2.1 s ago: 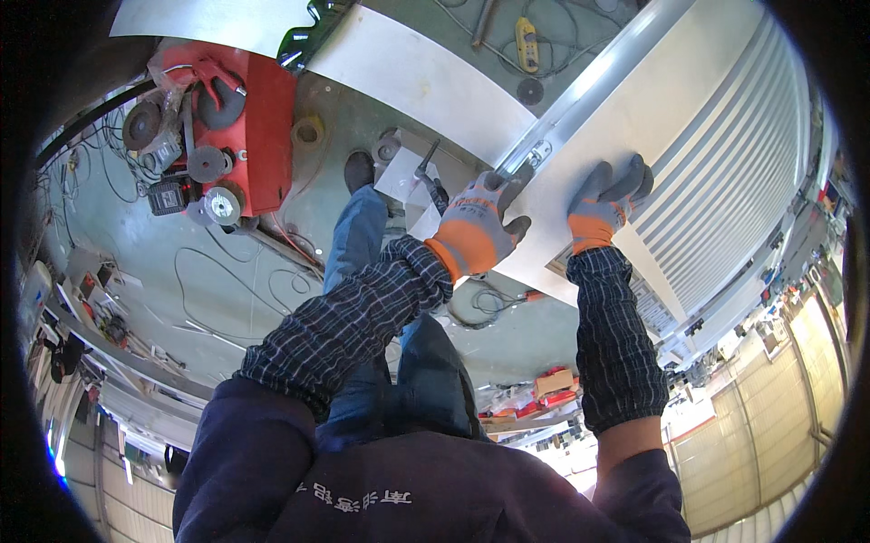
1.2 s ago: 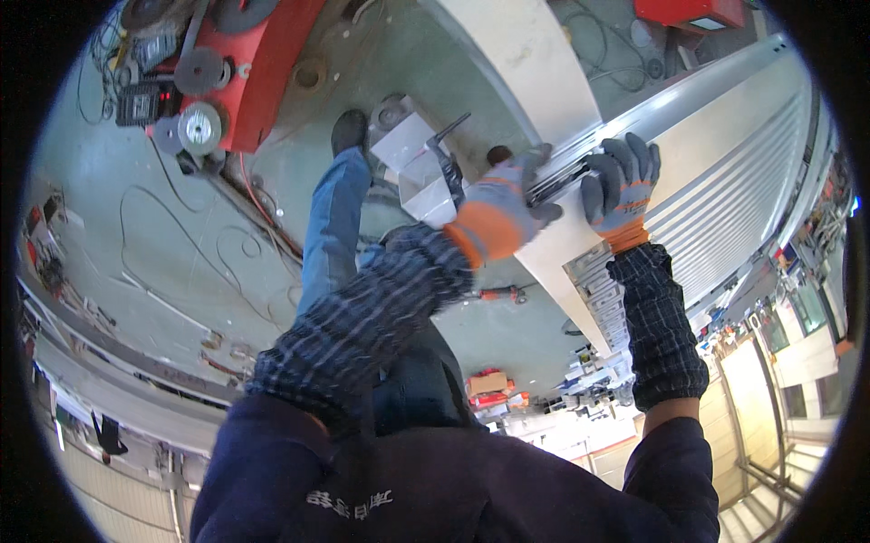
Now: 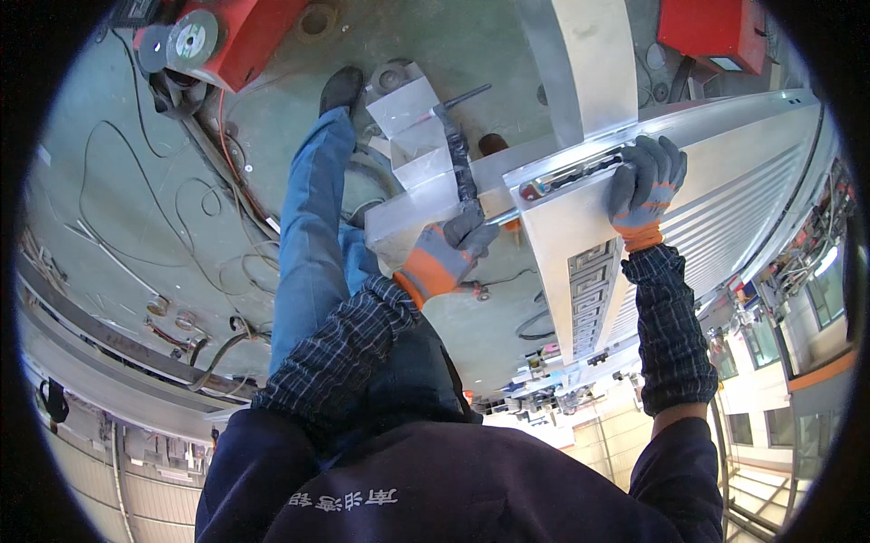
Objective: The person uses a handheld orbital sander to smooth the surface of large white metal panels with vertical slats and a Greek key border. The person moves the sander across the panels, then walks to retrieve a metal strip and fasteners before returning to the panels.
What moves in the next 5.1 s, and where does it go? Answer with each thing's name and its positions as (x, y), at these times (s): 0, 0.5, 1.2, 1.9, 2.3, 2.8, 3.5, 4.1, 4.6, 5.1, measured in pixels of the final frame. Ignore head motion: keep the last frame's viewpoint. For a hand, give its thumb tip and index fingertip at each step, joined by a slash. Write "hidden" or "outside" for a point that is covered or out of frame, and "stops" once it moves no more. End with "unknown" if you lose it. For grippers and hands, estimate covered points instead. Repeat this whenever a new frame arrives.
metal flush bolt latch: (571, 176) (574, 172) (598, 161) (595, 164) (593, 168) (575, 175) stops
left hand: (490, 234)/(490, 234) (503, 221)/(506, 209) (589, 237)/(567, 181) (569, 209)/(556, 181) (569, 222)/(556, 188) (514, 239)/(511, 221) (540, 240)/(537, 208) (603, 238)/(604, 184) (607, 239)/(601, 188) (603, 241)/(603, 192)
right hand: (618, 169)/(626, 152) (624, 162)/(632, 150) (622, 161)/(632, 144) (610, 173)/(616, 154) (608, 174)/(611, 162) (612, 171)/(617, 159) (613, 176)/(616, 157) (607, 187)/(616, 165) stops

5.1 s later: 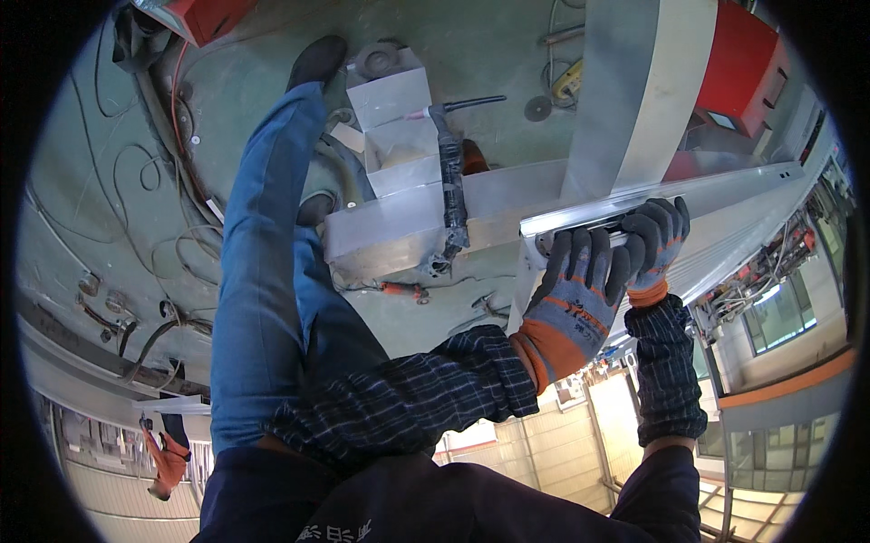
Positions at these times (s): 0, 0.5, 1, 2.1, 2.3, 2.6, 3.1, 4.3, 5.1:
metal flush bolt latch: (587, 229) (601, 225) (605, 225) (605, 224) (607, 223) (601, 223) hidden hidden hidden
left hand: (601, 298)/(613, 250) (604, 287)/(614, 238) (601, 285)/(615, 234) (589, 280)/(603, 233) (587, 276)/(601, 234) (577, 267)/(593, 230) (383, 310)/(355, 247) (177, 358)/(183, 350) (167, 372)/(173, 365)
right hand: (616, 241)/(629, 225) (618, 232)/(646, 212) (613, 238)/(634, 213) (620, 226)/(629, 225) (623, 224)/(633, 225) (619, 225)/(631, 227) (633, 174)/(641, 156) (209, 270)/(224, 238) (60, 345)/(57, 332)

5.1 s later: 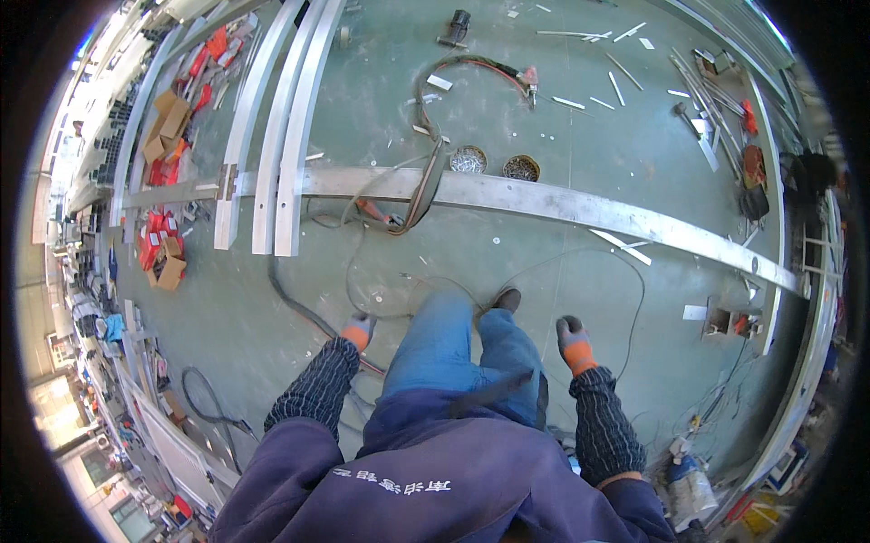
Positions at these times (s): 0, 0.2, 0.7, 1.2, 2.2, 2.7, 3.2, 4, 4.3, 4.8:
pneumatic rivet gun: (457, 27) (457, 27) (457, 27) (457, 27) (457, 27) (457, 27) (457, 27) (457, 27) (366, 40) (289, 44)
beige air hose: (370, 186) (370, 186) (370, 186) (370, 186) (370, 186) (370, 186) (370, 211) (324, 200) (291, 305) (263, 291)
handful of silver rivets: hidden hidden hidden (470, 174) (438, 108) (386, 134) hidden hidden hidden hidden
left hand: (374, 317)/(371, 318) (399, 238)/(390, 235) (402, 180)/(395, 167) (403, 177)/(396, 174) (426, 106)/(436, 101) (377, 128)/(382, 133) (418, 184)/(412, 194) (230, 314)/(227, 317) (204, 448)/(202, 446) outside
right hand: (560, 322)/(564, 319) (538, 236)/(543, 234) (468, 160)/(476, 154) (470, 178)/(474, 175) (447, 112)/(445, 104) (434, 113)/(432, 113) (446, 154)/(450, 156) (519, 168)/(520, 168) (470, 176)/(487, 157) (354, 77)/(349, 88)

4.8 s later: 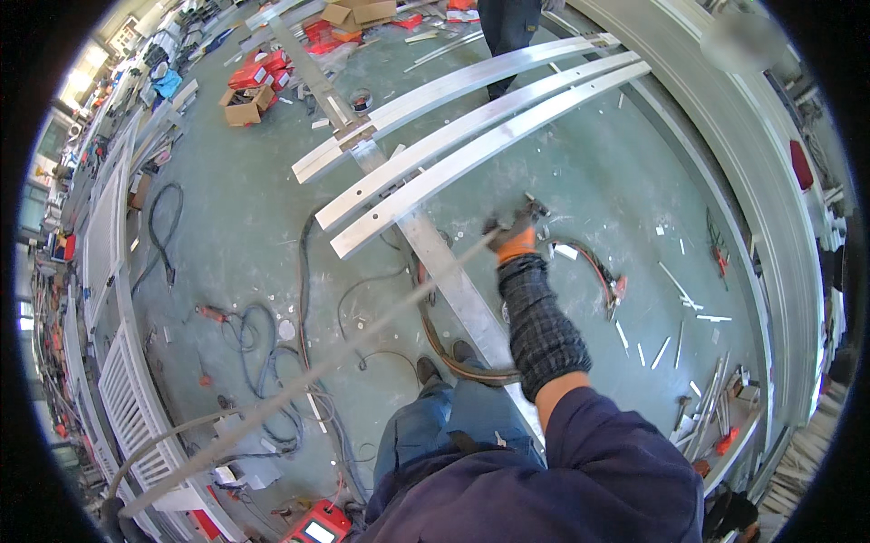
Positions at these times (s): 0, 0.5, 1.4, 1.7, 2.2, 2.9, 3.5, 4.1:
pneumatic rivet gun: (536, 209) (522, 209) hidden hidden (292, 540) (212, 539) (196, 519) (177, 500)
beige air hose: (326, 364) (417, 378) hidden hidden (156, 435) (217, 537) (187, 519) (183, 504)
left hand: (125, 519)/(112, 497) (243, 487)/(241, 480) (252, 473)/(268, 461) (200, 479)/(201, 463) (239, 511)/(242, 517) (215, 537)/(218, 529) (190, 521)/(196, 515) (220, 540)/(221, 537)
right hand: (522, 209)/(508, 209) (652, 122)/(638, 123) unknown

